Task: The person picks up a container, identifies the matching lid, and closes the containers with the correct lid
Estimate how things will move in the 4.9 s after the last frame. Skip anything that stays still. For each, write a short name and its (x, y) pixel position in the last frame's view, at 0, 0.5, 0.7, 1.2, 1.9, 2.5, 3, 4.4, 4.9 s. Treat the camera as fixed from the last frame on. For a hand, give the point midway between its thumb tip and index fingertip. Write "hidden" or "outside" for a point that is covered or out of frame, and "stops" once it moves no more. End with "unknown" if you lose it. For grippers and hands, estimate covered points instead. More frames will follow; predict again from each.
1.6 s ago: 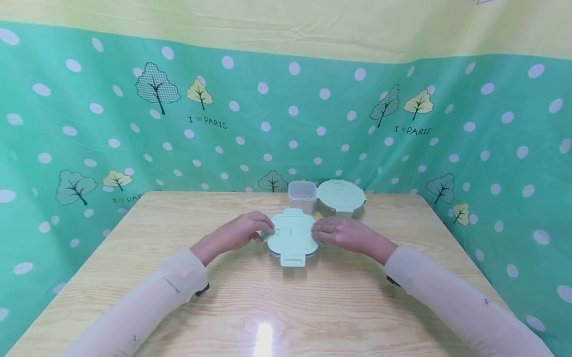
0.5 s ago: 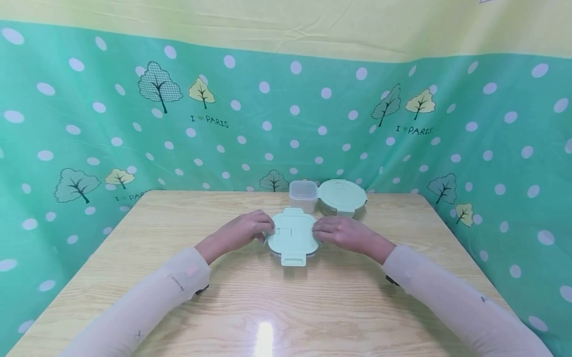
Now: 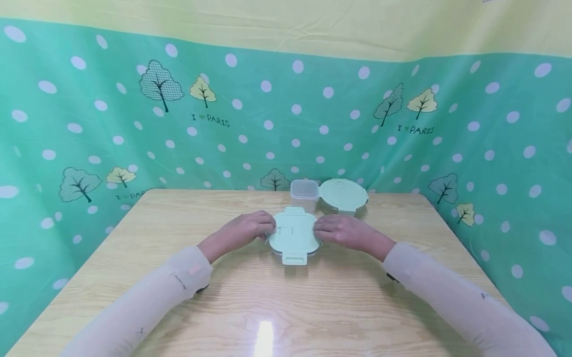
left hand: (265, 238) (262, 237) (262, 238) (263, 239) (269, 233) (291, 226) (290, 226) (288, 232) (286, 235)
right hand: (318, 235) (319, 234) (318, 234) (318, 234) (318, 231) (299, 252) (303, 252) (309, 256) (314, 256)

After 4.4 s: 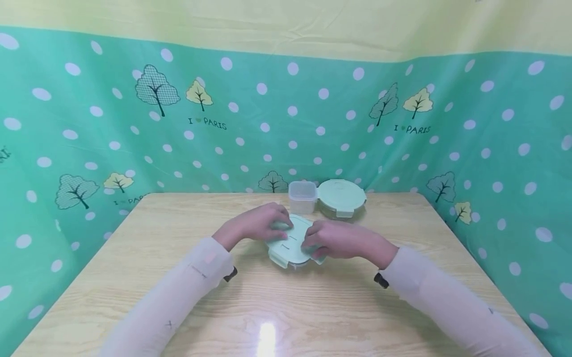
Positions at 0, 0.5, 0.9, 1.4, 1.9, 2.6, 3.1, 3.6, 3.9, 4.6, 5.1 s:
left hand: (286, 234) (284, 236) (283, 240) (283, 245) (278, 243) (267, 245) stops
right hand: (307, 258) (312, 257) (318, 252) (321, 243) (321, 243) (323, 240) (323, 241) (322, 241) (320, 242) (319, 242) (318, 248)

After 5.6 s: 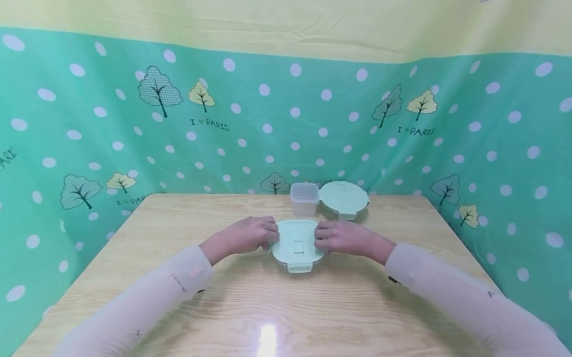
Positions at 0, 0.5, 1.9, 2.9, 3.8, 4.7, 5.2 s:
square glass container with mint green lid: (298, 245) (298, 245) (298, 244) (298, 246) (299, 246) (287, 242) (276, 236)
left hand: (264, 247) (263, 247) (266, 245) (267, 249) (278, 266) (268, 261) (257, 255)
right hand: (321, 251) (319, 252) (320, 252) (323, 252) (314, 263) (302, 257) (290, 251)

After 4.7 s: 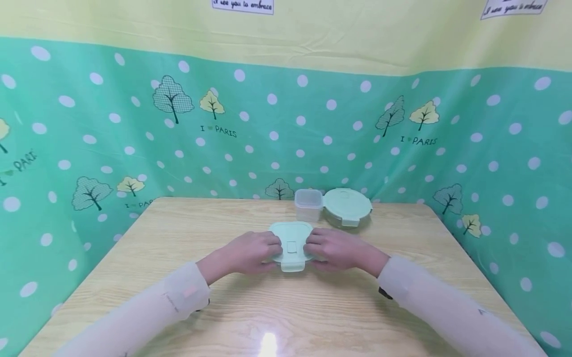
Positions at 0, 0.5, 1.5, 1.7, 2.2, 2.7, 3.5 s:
square glass container with mint green lid: (291, 245) (281, 239) (270, 222) (270, 218) (270, 211) (271, 207) hidden
left hand: (272, 263) (262, 257) (251, 235) (250, 231) (251, 223) (254, 217) unknown
right hand: (306, 261) (294, 254) (281, 236) (281, 233) (279, 226) (279, 219) unknown

